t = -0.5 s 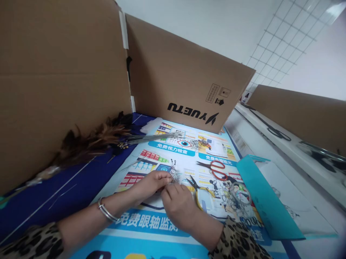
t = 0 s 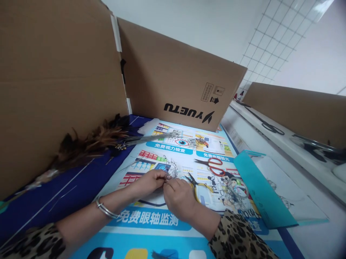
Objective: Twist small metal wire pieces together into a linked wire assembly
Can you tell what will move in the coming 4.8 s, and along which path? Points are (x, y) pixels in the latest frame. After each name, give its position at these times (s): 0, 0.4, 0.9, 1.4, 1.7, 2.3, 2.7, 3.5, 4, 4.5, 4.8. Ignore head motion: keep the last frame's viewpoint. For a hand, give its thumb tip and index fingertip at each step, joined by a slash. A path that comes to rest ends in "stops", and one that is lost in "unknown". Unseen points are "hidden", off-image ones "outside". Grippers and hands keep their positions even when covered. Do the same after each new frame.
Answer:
tangled silver wire assembly: (172, 171) (173, 170) (171, 169) (169, 167) (168, 166) (168, 170) (167, 171) (169, 174) (168, 170) (169, 172) (171, 171)
left hand: (166, 182)/(170, 184) (167, 176)/(169, 177) (169, 177)/(166, 181) (167, 180)/(170, 177) (169, 176)/(171, 174) (170, 176)/(171, 177) (171, 175)/(169, 185) (169, 173)/(168, 181) (170, 177)/(164, 183) (168, 181)/(164, 183) (166, 181)/(168, 183)
right hand: (168, 189)/(167, 191) (165, 192)/(163, 192) (168, 187)/(166, 186) (170, 183)/(168, 181) (170, 183)/(169, 182) (170, 183)/(168, 180) (170, 183)/(167, 178) (156, 204)/(157, 207) (169, 186)/(167, 184) (173, 182)/(169, 181) (173, 181)/(171, 181)

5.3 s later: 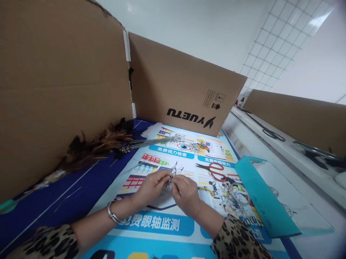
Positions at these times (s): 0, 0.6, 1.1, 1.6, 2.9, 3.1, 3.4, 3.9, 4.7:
tangled silver wire assembly: (172, 178) (172, 183) (172, 187) (171, 187) (170, 191) (170, 191) (169, 191) (170, 191) (172, 189)
left hand: (169, 177)/(174, 179) (170, 181)/(172, 185) (172, 182)/(169, 188) (172, 188)/(170, 191) (172, 187)/(169, 191) (172, 189)/(168, 192) (172, 185)/(168, 190) (170, 183)/(169, 187) (172, 185)/(171, 189)
right hand: (175, 184)/(172, 183) (176, 184)/(174, 182) (176, 184)/(173, 185) (176, 188)/(173, 190) (176, 188)/(174, 191) (174, 190)/(173, 191) (175, 187)/(175, 186) (176, 184)/(176, 186) (178, 188)/(176, 190)

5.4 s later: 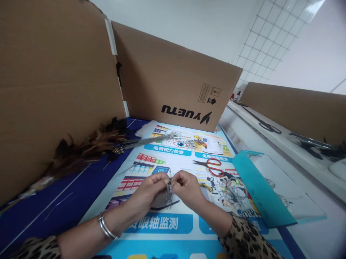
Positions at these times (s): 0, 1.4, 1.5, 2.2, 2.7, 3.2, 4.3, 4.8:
tangled silver wire assembly: (169, 190) (168, 187) (168, 188) (170, 189) (172, 190) (172, 191) (168, 189) (165, 184)
left hand: (169, 180)/(167, 185) (169, 177)/(168, 182) (168, 178)/(168, 183) (171, 178)/(170, 183) (170, 177)/(169, 182) (169, 177)/(169, 181) (172, 183)/(171, 179) (161, 188)/(166, 185)
right hand: (175, 183)/(174, 184) (174, 182)/(170, 182) (174, 181)/(171, 182) (177, 180)/(170, 178) (177, 180)/(170, 177) (174, 178)/(169, 178) (175, 177)/(173, 179) (180, 175)/(178, 176)

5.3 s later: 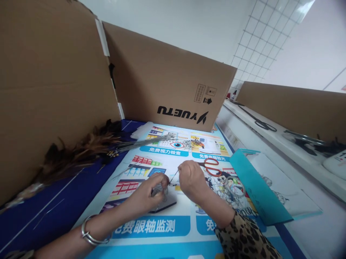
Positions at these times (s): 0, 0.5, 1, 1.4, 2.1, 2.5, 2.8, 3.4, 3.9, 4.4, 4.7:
tangled silver wire assembly: (162, 189) (166, 197) (163, 197) (158, 196) (155, 197) (154, 197) (155, 188) (157, 184) (158, 185) stops
left hand: (161, 191)/(165, 189) (168, 186)/(168, 191) (165, 188)/(168, 189) (152, 183)/(156, 179) (150, 183)/(152, 185) (150, 181)/(150, 186) (156, 172)/(154, 176) (158, 166)/(154, 172) (158, 168)/(156, 175) (157, 168)/(155, 173) (157, 170)/(161, 167)
right hand: (183, 170)/(180, 171) (172, 181)/(169, 181) (171, 183)/(167, 182) (174, 179)/(170, 179) (166, 189)/(163, 183) (165, 192)/(161, 190) (165, 189)/(161, 188) (161, 197)/(164, 176) (168, 185)/(165, 180) (167, 186)/(165, 187) (165, 188)/(167, 187)

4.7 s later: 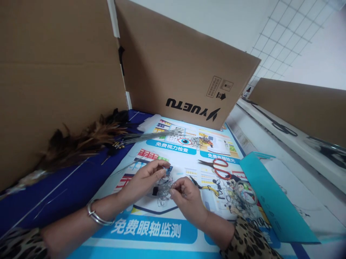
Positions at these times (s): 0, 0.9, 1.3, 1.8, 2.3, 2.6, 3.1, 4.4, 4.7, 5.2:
tangled silver wire assembly: (164, 189) (166, 188) (167, 188) (167, 188) (165, 189) (165, 189) (166, 187) (170, 183) stops
left hand: (166, 170)/(169, 166) (165, 197)/(171, 189) (164, 195)/(168, 196) (162, 191)/(164, 196) (165, 190)/(168, 193) (164, 191)/(164, 198) (159, 186)/(158, 192) (161, 188)/(164, 182) stops
right hand: (173, 191)/(175, 189) (171, 198)/(174, 180) (168, 202)/(172, 181) (171, 197)/(175, 179) (169, 198)/(171, 181) (167, 200)/(170, 184) (170, 199)/(172, 179) (172, 194)/(178, 182) (173, 191)/(181, 183) (175, 190)/(181, 178)

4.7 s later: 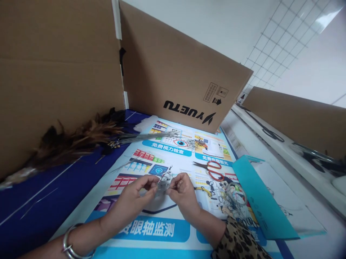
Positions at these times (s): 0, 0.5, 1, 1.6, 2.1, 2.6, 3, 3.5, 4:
left hand: (156, 187)/(159, 181) (156, 187)/(158, 180) (156, 185)/(157, 177) (157, 183)/(157, 177) (156, 183)/(156, 177) (158, 183)/(160, 178) (159, 183)/(160, 182) (160, 187)/(158, 187) (161, 190)/(160, 189)
right hand: (168, 190)/(175, 182) (170, 189)/(176, 178) (172, 187)/(175, 178) (179, 180)/(178, 177) (181, 178)/(180, 175) (176, 183)/(175, 180) (182, 183)/(177, 180) (181, 185)/(172, 184) (176, 189)/(167, 184)

